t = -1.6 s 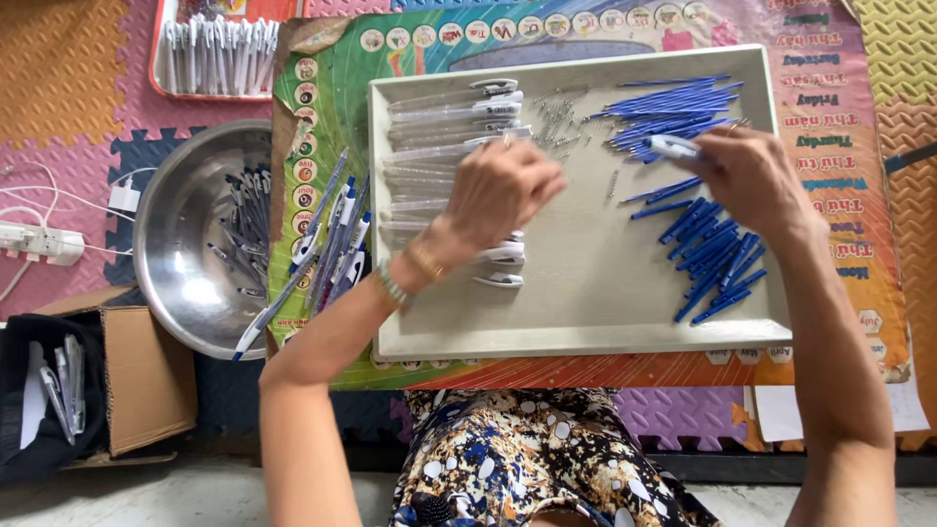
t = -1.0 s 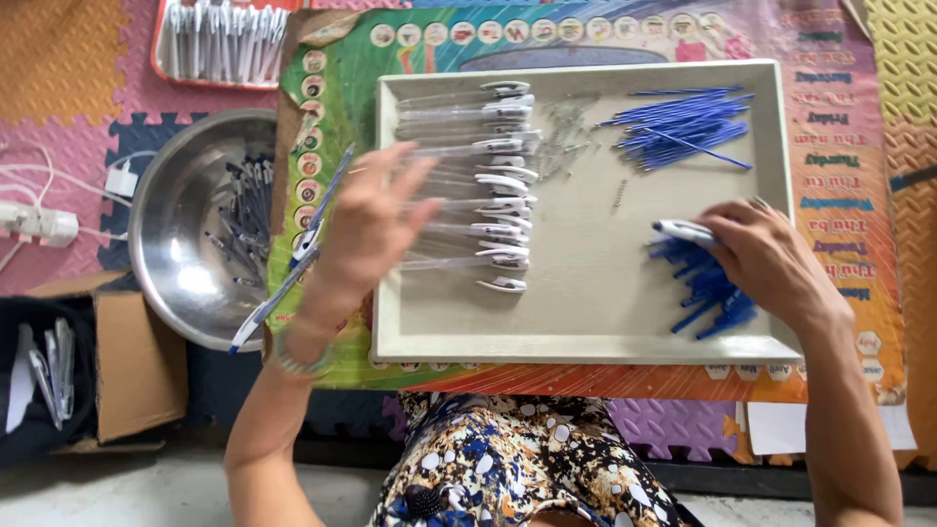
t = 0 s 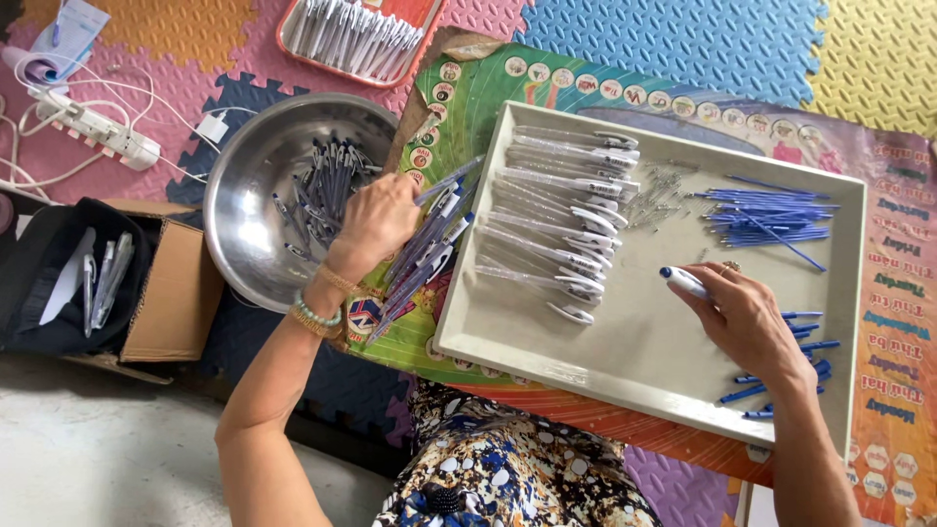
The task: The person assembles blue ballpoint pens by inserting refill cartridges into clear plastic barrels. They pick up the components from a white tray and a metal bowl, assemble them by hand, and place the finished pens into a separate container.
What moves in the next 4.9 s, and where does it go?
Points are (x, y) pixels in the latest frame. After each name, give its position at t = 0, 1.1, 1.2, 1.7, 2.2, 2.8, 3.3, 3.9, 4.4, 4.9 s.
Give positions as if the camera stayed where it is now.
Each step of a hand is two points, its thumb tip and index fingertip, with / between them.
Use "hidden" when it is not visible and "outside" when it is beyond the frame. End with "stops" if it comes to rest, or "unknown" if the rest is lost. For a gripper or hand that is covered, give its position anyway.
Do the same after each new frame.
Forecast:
white and blue retractable pen: (691, 287) (710, 245) (728, 247) (712, 219) (710, 221) (706, 235) (700, 246) (649, 322) (751, 240) (777, 213)
clear pen barrel with white clip: (432, 192) (560, 246) (565, 253) (566, 249) (571, 253) (573, 246) (577, 248) (580, 250) (589, 259) (599, 253)
left hand: (411, 208)/(410, 196) (568, 210)/(582, 179) (574, 227)/(586, 190) (584, 243)/(592, 199) (578, 257)/(596, 208) (584, 254)/(592, 206) (591, 254)/(593, 206) (591, 251)/(600, 216) (612, 272)/(632, 248) (622, 264)/(637, 228)
right hand: (681, 291)/(678, 272) (662, 249)/(621, 254) (660, 235)/(628, 242) (619, 214)/(636, 209) (618, 213)/(638, 209) (619, 227)/(638, 222) (602, 231)/(628, 228) (605, 270)/(606, 271) (679, 247)/(660, 234) (707, 222)/(683, 231)

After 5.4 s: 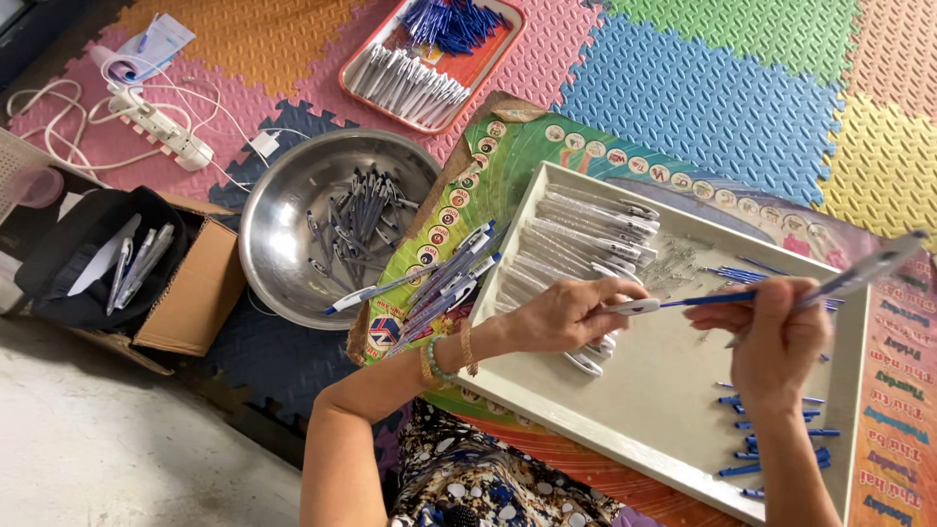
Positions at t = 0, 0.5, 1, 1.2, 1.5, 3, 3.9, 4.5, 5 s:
white and blue retractable pen: (834, 287) (894, 313) (759, 284) (768, 275) (768, 269) (707, 368) (788, 289) (794, 316) (790, 326)
clear pen barrel with white clip: (593, 310) (595, 312) (635, 290) (634, 287) (644, 278) (533, 354) (538, 329) stops
clear pen barrel with white clip: (384, 287) (384, 287) (384, 287) (384, 287) (384, 287) (384, 287) (387, 306) (390, 318) (413, 293)
blue pen plunger: (720, 299) (812, 310) (830, 356) stops
thin blue ink refill: (671, 305) (664, 310) (707, 294) (700, 284) hidden (810, 353) stops
left hand: (625, 323)/(650, 294) (627, 324)/(661, 304) (664, 302)/(702, 276) (664, 297)/(688, 271) (676, 285)/(680, 280) (544, 371)/(556, 354) (444, 274)/(446, 258) (419, 300)/(418, 280) (425, 288)/(426, 265)
right hand: (778, 279)/(756, 293) (839, 302)/(823, 309) (723, 302)/(712, 277) (712, 281)/(700, 276) (718, 278)/(711, 273) (712, 388)/(711, 356) (765, 292)/(722, 324) (776, 315)/(726, 332) (752, 326)/(717, 341)

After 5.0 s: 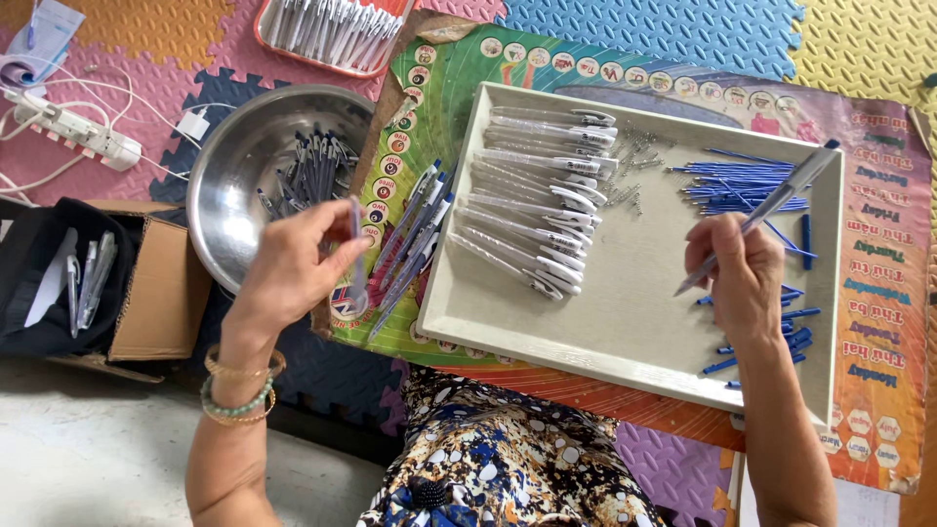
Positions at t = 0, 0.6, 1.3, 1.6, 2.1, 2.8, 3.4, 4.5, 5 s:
white and blue retractable pen: (761, 214) (679, 188) (738, 232) (723, 245) (730, 253) (765, 211) (851, 157) (745, 207) (770, 254)
clear pen barrel with white clip: (357, 256) (580, 259) (576, 243) (579, 243) (586, 245) (585, 266) (570, 306) (550, 166) (531, 243)
thin blue ink refill: hidden hidden hidden hidden hidden hidden hidden (652, 222) (690, 256)
left hand: (372, 248)/(369, 222) (557, 275)/(581, 241) (587, 260)/(597, 227) (591, 264)/(598, 224) (600, 265)/(605, 222) (592, 281)/(603, 244) (581, 310)/(617, 245) (579, 178)/(575, 188) (532, 254)/(534, 249)
right hand: (723, 221)/(689, 244) (625, 213)/(594, 204) (641, 227)/(647, 229) (608, 238)/(632, 231) (620, 239)/(638, 235) (690, 216)/(667, 210) (798, 171)/(783, 197) (692, 243)/(678, 241) (735, 265)/(728, 268)

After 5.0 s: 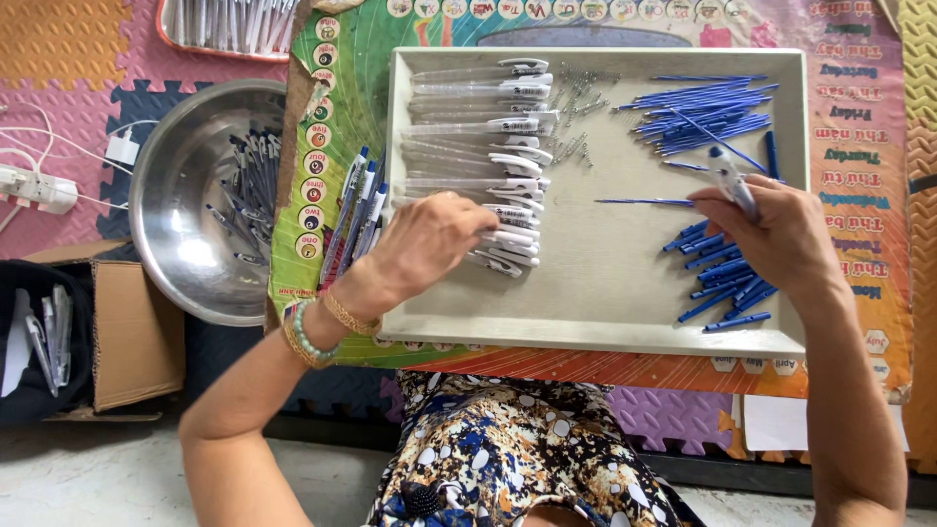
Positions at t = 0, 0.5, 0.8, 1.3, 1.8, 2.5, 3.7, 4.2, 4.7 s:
white and blue retractable pen: (735, 186) (746, 223) (806, 230) (808, 216) (637, 209) (598, 143) (687, 194) (642, 204) (646, 195)
clear pen barrel with white clip: hidden hidden hidden hidden hidden hidden (418, 211) (492, 225) (504, 226)
thin blue ink refill: (651, 202) (652, 234) (713, 242) hidden hidden hidden hidden hidden hidden
left hand: (484, 234)/(485, 228) (588, 233)/(564, 244) (574, 185)/(562, 216) (569, 182)/(578, 129) (492, 269)/(468, 189) (502, 278)/(482, 192) (423, 224)/(434, 191) (496, 233)/(511, 198) (511, 237)/(522, 195)
right hand: (700, 205)/(693, 208) (713, 236)/(703, 221) (772, 245)/(765, 236) (784, 222)/(786, 214) (625, 225)/(619, 196) (575, 178)/(572, 150) (610, 192)/(586, 195) (520, 208)/(533, 195) (525, 204)/(538, 197)

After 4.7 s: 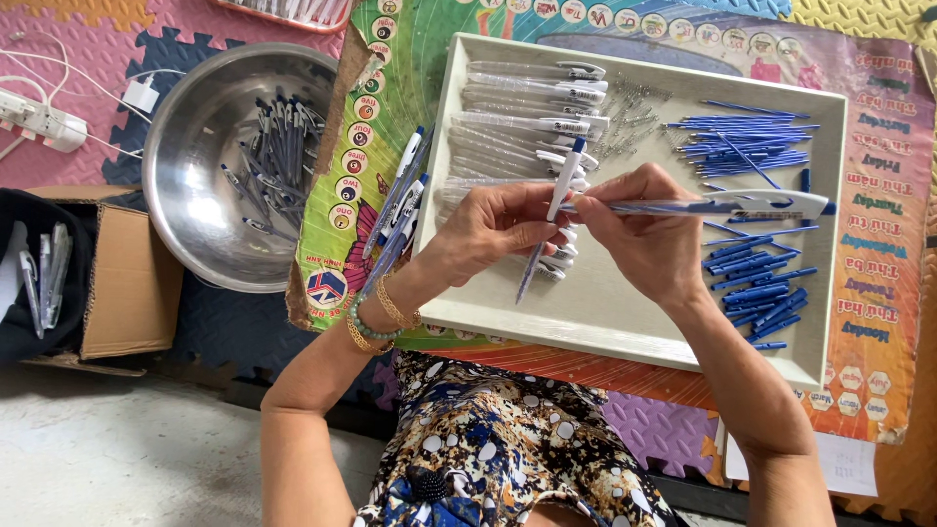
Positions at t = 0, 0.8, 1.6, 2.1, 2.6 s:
white and blue retractable pen: (703, 206) (714, 162) (800, 185) (824, 118) (729, 176)
clear pen barrel with white clip: (550, 220) (560, 242) (550, 287) (574, 235) (577, 129)
thin blue ink refill: hidden hidden (639, 197) (681, 186) (684, 175)
left hand: (558, 232)/(572, 192) (566, 247)/(587, 222) (564, 290)/(608, 226) (585, 242)/(609, 209) (576, 145)/(577, 168)
right hand: (577, 201)/(592, 195) (618, 165)/(604, 160) (774, 204)/(768, 201) (744, 147)/(733, 161) (737, 159)/(729, 149)

